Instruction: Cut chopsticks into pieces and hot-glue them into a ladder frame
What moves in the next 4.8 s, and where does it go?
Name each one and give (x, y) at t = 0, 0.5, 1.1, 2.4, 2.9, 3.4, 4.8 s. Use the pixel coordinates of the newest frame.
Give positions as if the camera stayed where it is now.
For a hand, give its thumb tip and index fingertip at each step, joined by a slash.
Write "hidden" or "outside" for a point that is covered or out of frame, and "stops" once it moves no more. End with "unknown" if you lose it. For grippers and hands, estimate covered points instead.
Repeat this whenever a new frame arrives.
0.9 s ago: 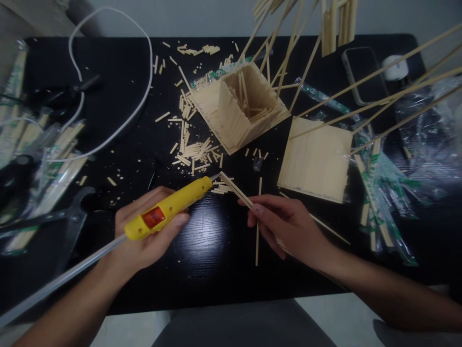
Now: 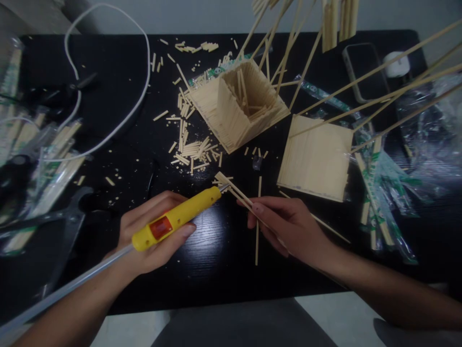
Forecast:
yellow hot glue gun: (177, 218) (174, 214) (168, 211) (174, 217) (189, 227) (174, 217) (185, 223)
right hand: (251, 204)/(244, 222) (251, 204)/(247, 225) (252, 204)/(238, 214) (251, 206)/(240, 217) stops

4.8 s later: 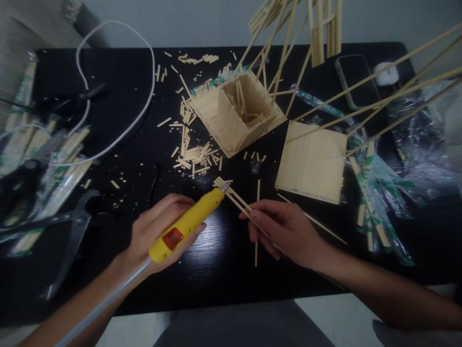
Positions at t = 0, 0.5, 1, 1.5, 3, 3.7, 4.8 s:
yellow hot glue gun: (187, 224) (180, 220) (192, 229) (187, 222) (160, 215) (172, 232) (168, 224)
left hand: (197, 222)/(197, 216) (198, 221)/(197, 215) (201, 224)/(200, 216) (199, 222)/(197, 215) (181, 216)/(185, 209) (192, 234)/(191, 225) (192, 226)/(189, 225)
right hand: (248, 211)/(238, 220) (249, 210)/(238, 220) (248, 210)/(238, 220) (248, 211)/(239, 221) (251, 210)/(241, 216) (254, 207)/(240, 216) (248, 214)/(245, 212)

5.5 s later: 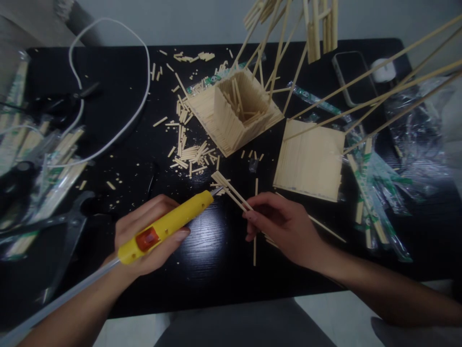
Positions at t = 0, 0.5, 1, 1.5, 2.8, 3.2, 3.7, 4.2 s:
yellow hot glue gun: (167, 226) (160, 220) (175, 226) (183, 226) (170, 228) (169, 236) (173, 233) (170, 231)
left hand: (189, 226)/(185, 227) (183, 219)/(179, 222) (192, 225)/(192, 221) (194, 223)/(192, 218) (191, 223)/(188, 213) (190, 229)/(188, 222) (192, 230)/(187, 228) (191, 225)/(184, 228)
right hand: (245, 215)/(243, 211) (244, 216)/(242, 214) (246, 214)/(242, 215) (245, 216)/(241, 217) (243, 220)/(244, 224) (244, 218)/(243, 220) (243, 217)/(241, 215) (243, 217)/(240, 216)

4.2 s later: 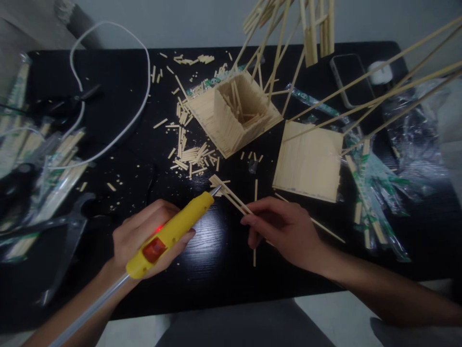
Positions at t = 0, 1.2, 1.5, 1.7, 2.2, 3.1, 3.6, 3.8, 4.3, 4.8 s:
yellow hot glue gun: (171, 232) (185, 234) (180, 229) (179, 230) (176, 232) (172, 230) (181, 234) (182, 233) (177, 226) (183, 230)
left hand: (191, 226)/(185, 229) (188, 223)/(189, 214) (190, 223)/(190, 214) (190, 222)/(190, 214) (189, 223)/(189, 217) (190, 222)/(185, 226) (194, 224)/(191, 218) (192, 222)/(189, 216) stops

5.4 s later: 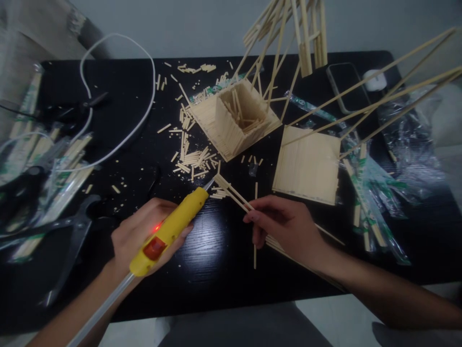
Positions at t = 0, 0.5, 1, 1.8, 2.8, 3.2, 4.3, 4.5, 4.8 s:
yellow hot glue gun: (170, 230) (174, 231) (171, 230) (172, 232) (177, 227) (186, 233) (146, 221) (137, 216) (141, 213)
left hand: (189, 221)/(184, 222) (189, 221)/(184, 228) (188, 219)/(183, 226) (185, 223)/(184, 223) (190, 221)/(188, 215) (193, 224)/(193, 218) (167, 225)/(176, 215) (144, 226)/(171, 215) (147, 222)/(173, 221)

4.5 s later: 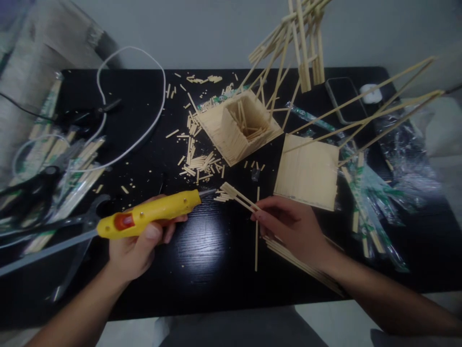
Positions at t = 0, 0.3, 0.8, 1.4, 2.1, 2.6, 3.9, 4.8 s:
yellow hot glue gun: (149, 214) (153, 212) (153, 213) (154, 215) (154, 215) hidden (178, 236) (182, 239)
left hand: (156, 223)/(179, 215) (159, 219)/(180, 220) (160, 222)/(176, 226) (161, 221)/(176, 229) (162, 222)/(176, 230) unknown

